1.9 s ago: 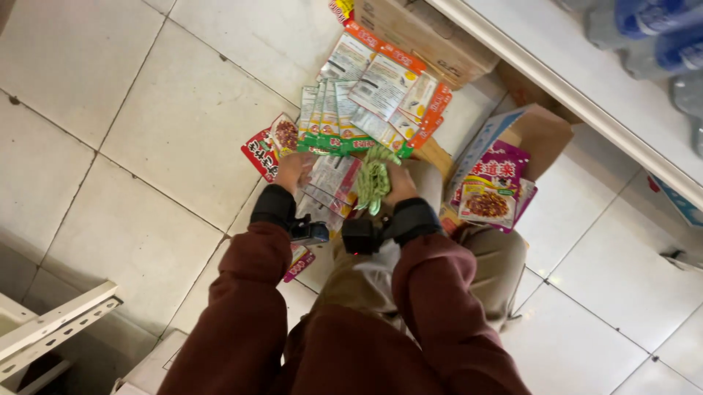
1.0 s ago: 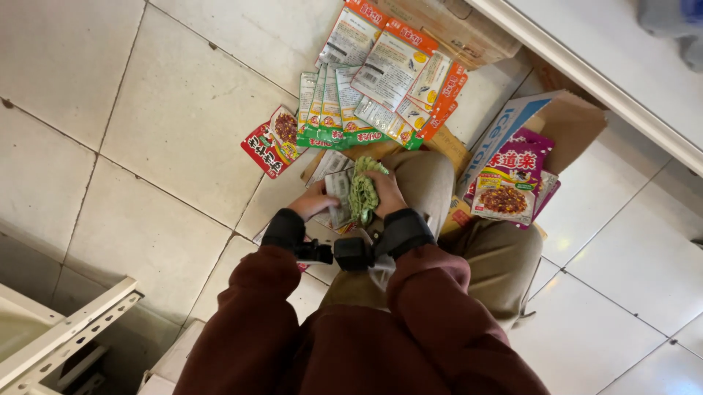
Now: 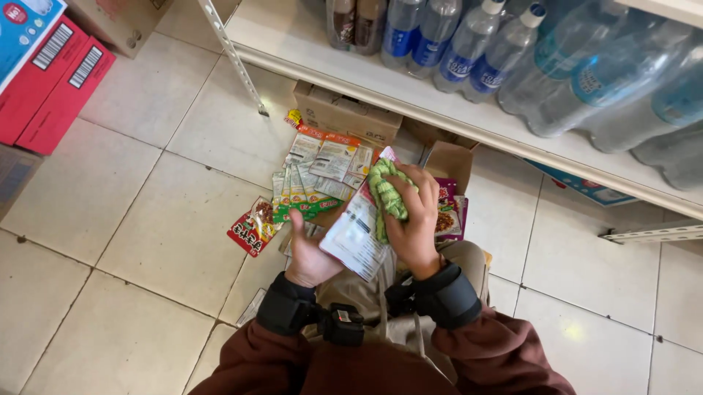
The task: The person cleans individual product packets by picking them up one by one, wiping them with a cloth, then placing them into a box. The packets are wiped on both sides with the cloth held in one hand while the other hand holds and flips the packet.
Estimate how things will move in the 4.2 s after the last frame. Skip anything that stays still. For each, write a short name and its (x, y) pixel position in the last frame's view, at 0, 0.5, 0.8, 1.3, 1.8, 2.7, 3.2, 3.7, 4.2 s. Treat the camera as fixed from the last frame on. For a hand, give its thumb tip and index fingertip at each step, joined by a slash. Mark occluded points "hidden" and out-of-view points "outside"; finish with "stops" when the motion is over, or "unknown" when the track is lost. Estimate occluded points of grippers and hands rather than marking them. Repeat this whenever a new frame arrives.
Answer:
green cloth: (386, 192) (378, 241) (401, 224) (404, 220) (362, 260) (363, 258) (373, 261) (494, 238) (441, 224)
purple seasoning packet: (364, 222) (400, 219) (397, 233) (394, 228) (379, 222) (376, 216) (378, 212) (415, 237) (404, 243)
left hand: (290, 208)/(360, 196) (329, 212)/(388, 212) (335, 218)/(388, 212) (332, 219)/(382, 212) (327, 215)/(381, 214) (361, 240)/(377, 232) (365, 245)/(374, 229) (369, 234)/(380, 214) (389, 242)/(406, 231)
right hand: (384, 211)/(381, 182) (382, 263)/(372, 236) (403, 239)/(405, 210) (401, 239)/(396, 212) (368, 277)/(358, 255) (364, 287)/(356, 251) (371, 286)/(365, 250) (470, 248)/(471, 216) (436, 236)/(444, 211)

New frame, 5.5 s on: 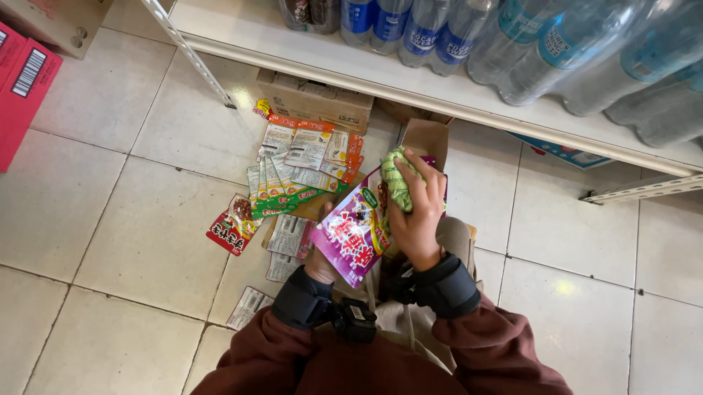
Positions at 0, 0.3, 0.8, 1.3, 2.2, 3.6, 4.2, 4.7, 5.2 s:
green cloth: (397, 180) (349, 233) (395, 177) (360, 212) (459, 205) (487, 191) (329, 221) (326, 239) (331, 208)
purple seasoning packet: (360, 225) (365, 201) (360, 222) (359, 216) (431, 179) (438, 181) stops
purple seasoning packet: (289, 236) (289, 236) (289, 236) (289, 236) (289, 236) (289, 236) (308, 237) (310, 238) (298, 224)
left hand: (325, 208)/(364, 206) (321, 199)/(358, 202) (324, 204)/(358, 201) (320, 201)/(357, 200) (415, 171)/(436, 174) (392, 162)/(395, 162) (289, 230)/(285, 234) (308, 242)/(306, 238) (294, 225)/(297, 220)
right hand: (394, 198)/(395, 162) (344, 256)/(337, 222) (392, 192)/(395, 161) (360, 238)/(352, 205) (451, 197)/(461, 185) (484, 182)/(493, 173) (331, 229)/(327, 206) (335, 246)/(324, 223) (330, 219)/(332, 192)

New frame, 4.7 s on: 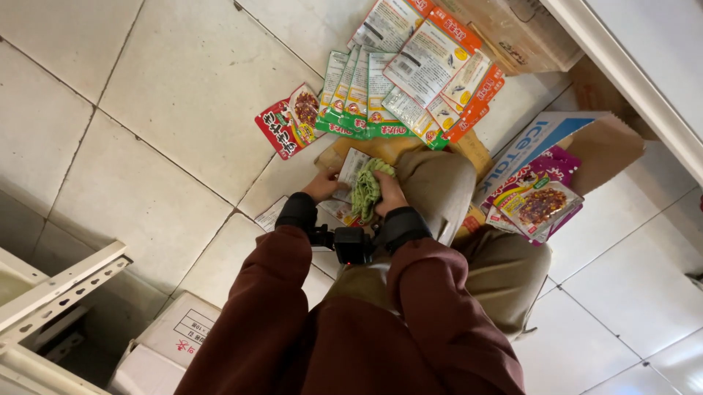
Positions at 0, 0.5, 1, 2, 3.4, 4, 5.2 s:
green cloth: (368, 189) (395, 183) (474, 248) (492, 351) (470, 353) (541, 333) (528, 332)
purple seasoning packet: (351, 178) (349, 181) (408, 222) (541, 267) (454, 244) (435, 253) (487, 266)
left hand: (348, 183)/(347, 173) (345, 184)/(350, 173) (401, 210)/(429, 187) (430, 249)/(514, 276) (419, 220)/(475, 243) (422, 231)/(472, 246) (504, 297)/(495, 219)
right hand: (375, 200)/(374, 170) (388, 194)/(406, 165) (458, 243)/(512, 228) (466, 353)/(489, 354) (447, 348)/(469, 358) (505, 327)/(549, 332) (500, 348)/(531, 285)

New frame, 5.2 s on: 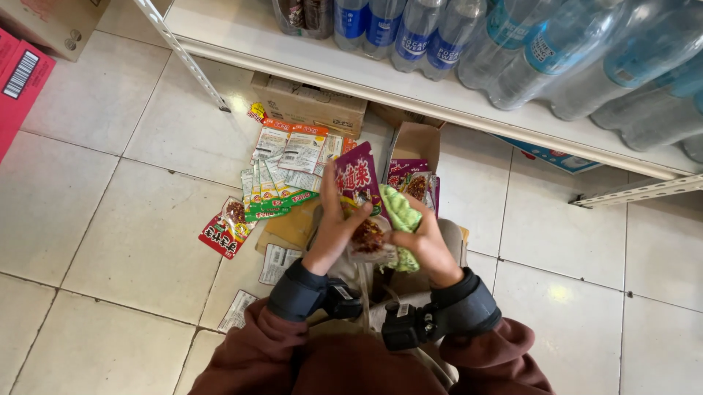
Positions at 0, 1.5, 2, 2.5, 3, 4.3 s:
green cloth: (401, 223) (364, 214) (390, 195) (379, 209) (386, 211) (386, 219)
purple seasoning packet: (361, 203) (378, 201) (380, 221) (367, 226) (364, 231) (357, 230)
left hand: (367, 204)/(333, 162) (325, 208)/(373, 199) (333, 212)/(380, 203) (323, 204)/(358, 194) (333, 205)/(361, 200) (350, 204)/(361, 206)
right hand: (388, 240)/(386, 195) (369, 220)/(367, 190) (390, 200)/(392, 174) (373, 227)/(370, 194) (379, 226)/(377, 194) (371, 238)/(362, 205)

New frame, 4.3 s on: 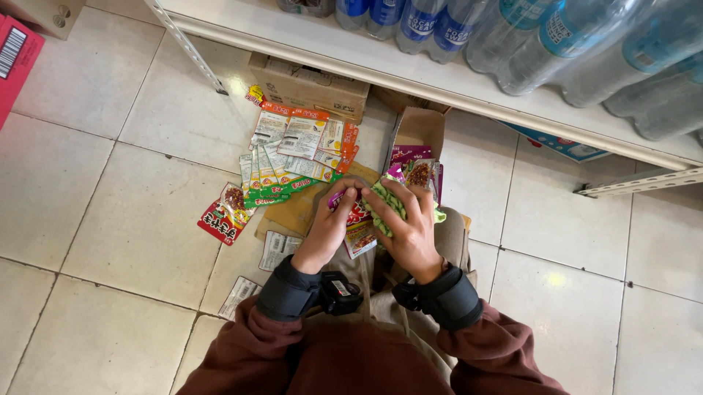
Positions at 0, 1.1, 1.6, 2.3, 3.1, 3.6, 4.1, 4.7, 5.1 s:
green cloth: (390, 206) (399, 207) (381, 196) (346, 215) (451, 218) (447, 173) (445, 187) (369, 171) (307, 236)
purple seasoning packet: (360, 217) (367, 220) (367, 219) (355, 188) (406, 199) (431, 170) (423, 182) (409, 174) (409, 174)
left hand: (354, 190)/(364, 192) (354, 202)/(363, 192) (353, 204)/(370, 191) (321, 189)/(353, 179) (396, 195)/(392, 185) (444, 174)/(442, 172) (441, 182)/(439, 183) (243, 182)/(247, 183) (277, 250)/(267, 247)
right hand: (374, 226)/(366, 192) (393, 211)/(386, 182) (371, 214)/(377, 184) (344, 229)/(345, 198) (433, 212)/(442, 194) (446, 172)/(457, 159) (444, 185)/(450, 170) (371, 186)/(364, 159) (310, 234)/(312, 215)

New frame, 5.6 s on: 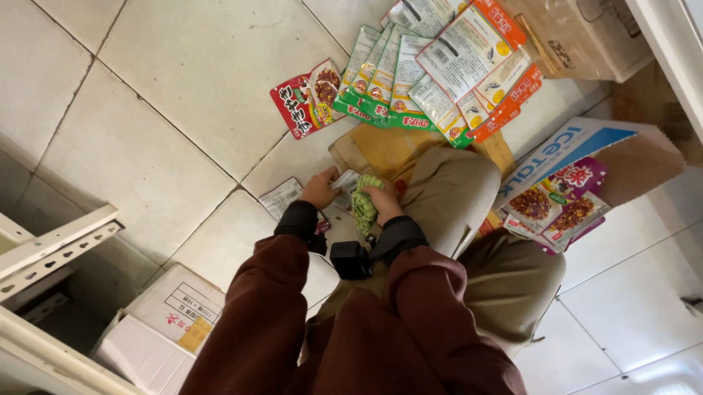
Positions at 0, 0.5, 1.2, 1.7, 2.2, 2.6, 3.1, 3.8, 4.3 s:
green cloth: (366, 201) (384, 206) outside outside outside outside outside outside outside
red sukiyaki seasoning packet: (347, 190) (335, 205) (551, 343) (553, 360) (495, 360) (503, 350) (510, 366) (518, 369) (506, 375)
left hand: (343, 191)/(334, 180) (324, 212)/(336, 175) (448, 289)/(531, 333) (462, 320)/(526, 349) (450, 342)/(510, 344) (439, 320)/(498, 334) (437, 332)/(507, 365) outside (487, 393)/(509, 340)
right hand: (363, 186)/(380, 177) (378, 196)/(383, 161) outside outside outside outside outside outside/(545, 358) outside/(551, 374)

